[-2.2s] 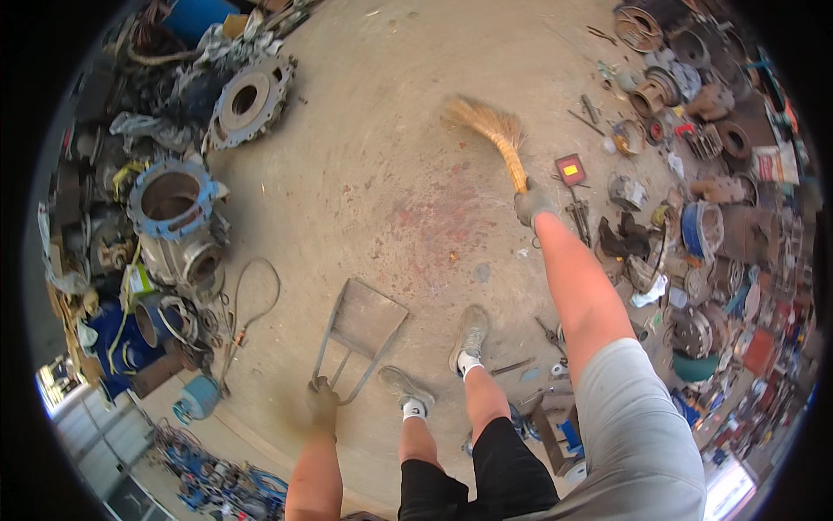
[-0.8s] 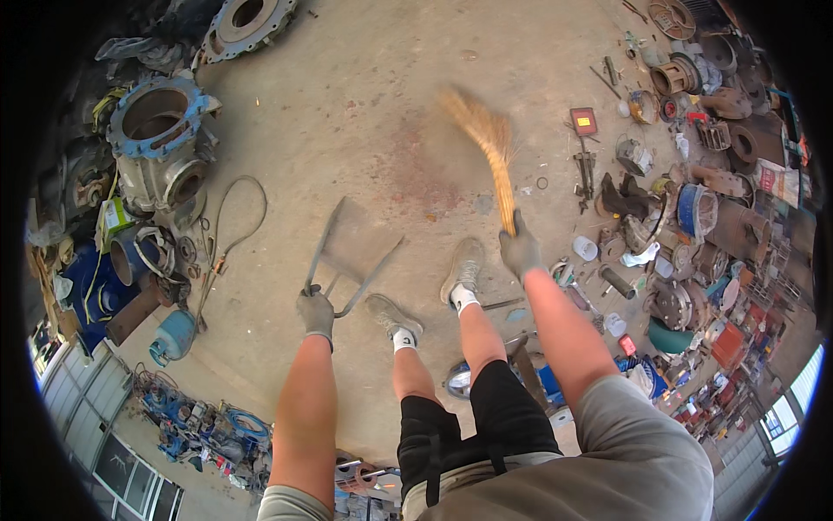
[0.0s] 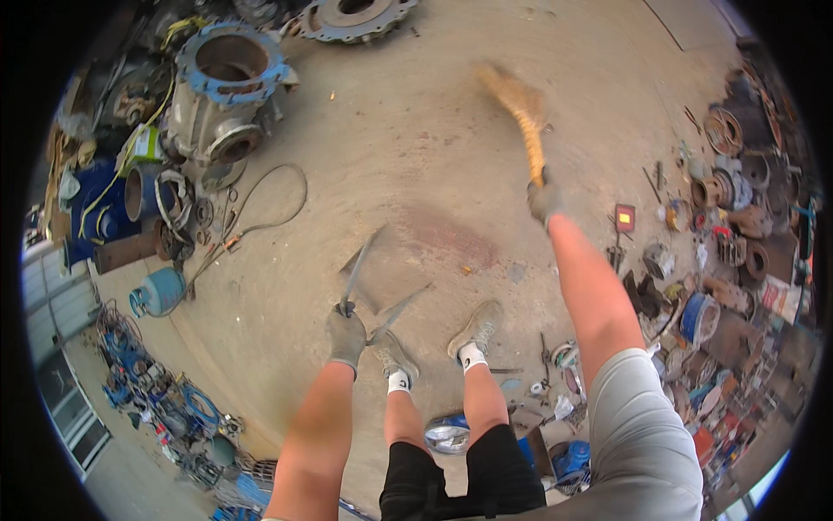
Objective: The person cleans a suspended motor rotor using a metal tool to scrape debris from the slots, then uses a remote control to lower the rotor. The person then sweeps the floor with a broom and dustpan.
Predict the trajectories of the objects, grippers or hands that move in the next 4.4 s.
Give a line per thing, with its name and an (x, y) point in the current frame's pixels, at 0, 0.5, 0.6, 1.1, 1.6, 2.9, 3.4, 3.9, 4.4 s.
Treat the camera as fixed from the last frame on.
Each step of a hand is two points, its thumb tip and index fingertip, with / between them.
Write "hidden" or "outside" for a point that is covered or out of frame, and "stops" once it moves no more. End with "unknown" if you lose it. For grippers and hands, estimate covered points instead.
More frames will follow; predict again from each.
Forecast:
straw hand broom: (523, 117) (468, 184) (463, 154) (418, 171) (446, 127) (458, 241) (511, 253) (559, 247) (536, 294)
metal dustpan with loop handle: (384, 276) (374, 272) (369, 275) (358, 278) (360, 288) (346, 295) (371, 293) (379, 289) (383, 296)
left hand: (350, 310)/(351, 307) (364, 308)/(362, 304) (364, 310)/(362, 308) (356, 313)/(352, 311) (346, 316)/(346, 317) (334, 317)/(336, 316) (343, 323)/(342, 317) (332, 323)/(334, 318) (329, 311)/(332, 309)
right hand: (530, 183)/(541, 166) (529, 247)/(534, 224) (519, 223)/(521, 195) (473, 225)/(468, 202) (473, 209)/(480, 191) (516, 324)/(525, 300) (494, 322)/(507, 314) (535, 323)/(548, 317) (507, 360)/(519, 356)

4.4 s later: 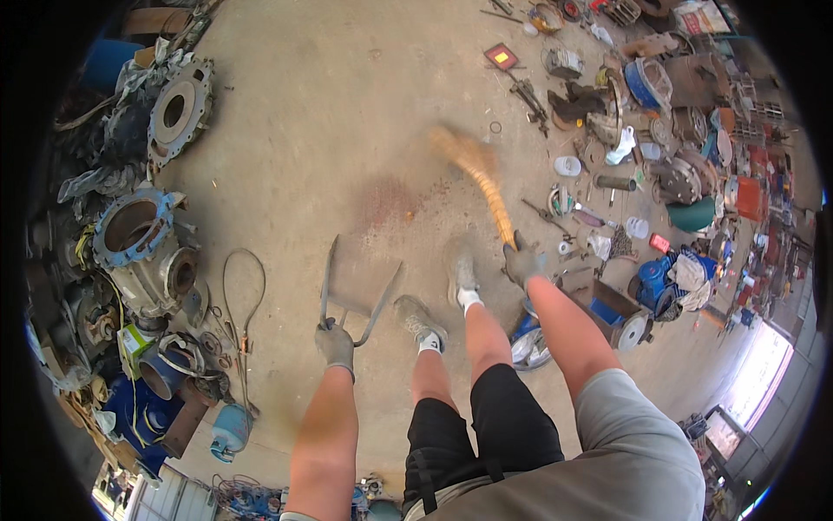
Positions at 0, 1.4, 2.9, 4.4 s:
straw hand broom: (478, 172) (443, 219) (402, 217) (366, 291)
metal dustpan with loop handle: (361, 277) (360, 284) (346, 300) (329, 339)
left hand: (331, 323)/(333, 320) (325, 315)/(327, 314) (328, 329)/(328, 328) (314, 365)/(317, 367)
right hand: (503, 243)/(513, 232) (433, 281)/(432, 283) (475, 250)/(472, 230) (428, 323)/(428, 319)

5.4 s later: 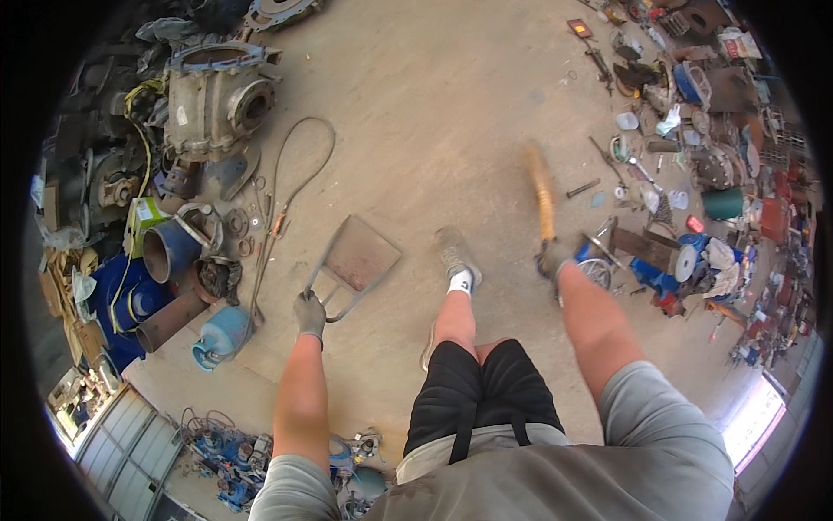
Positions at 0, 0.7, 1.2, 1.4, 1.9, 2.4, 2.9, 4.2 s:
straw hand broom: (543, 195) (391, 276) (361, 262) (356, 301) (549, 201) (400, 307) (418, 322) (384, 270)
metal dustpan with loop handle: (358, 258) (342, 286) (332, 321) (332, 319) (326, 338) (326, 340) (321, 346) (310, 479)
left hand: (310, 293)/(312, 294) (302, 311)/(302, 313) (300, 358)/(303, 359) (297, 354)/(301, 356) (286, 381)/(289, 379) (284, 380)/(287, 377) (295, 370)/(296, 369) (316, 507)/(322, 501)
right hand: (539, 236)/(538, 244) (423, 335)/(433, 314) (382, 315)/(388, 301) (404, 355)/(412, 337) (543, 242)/(548, 238) (409, 367)/(421, 349) (435, 367)/(436, 361) (384, 364)/(399, 348)

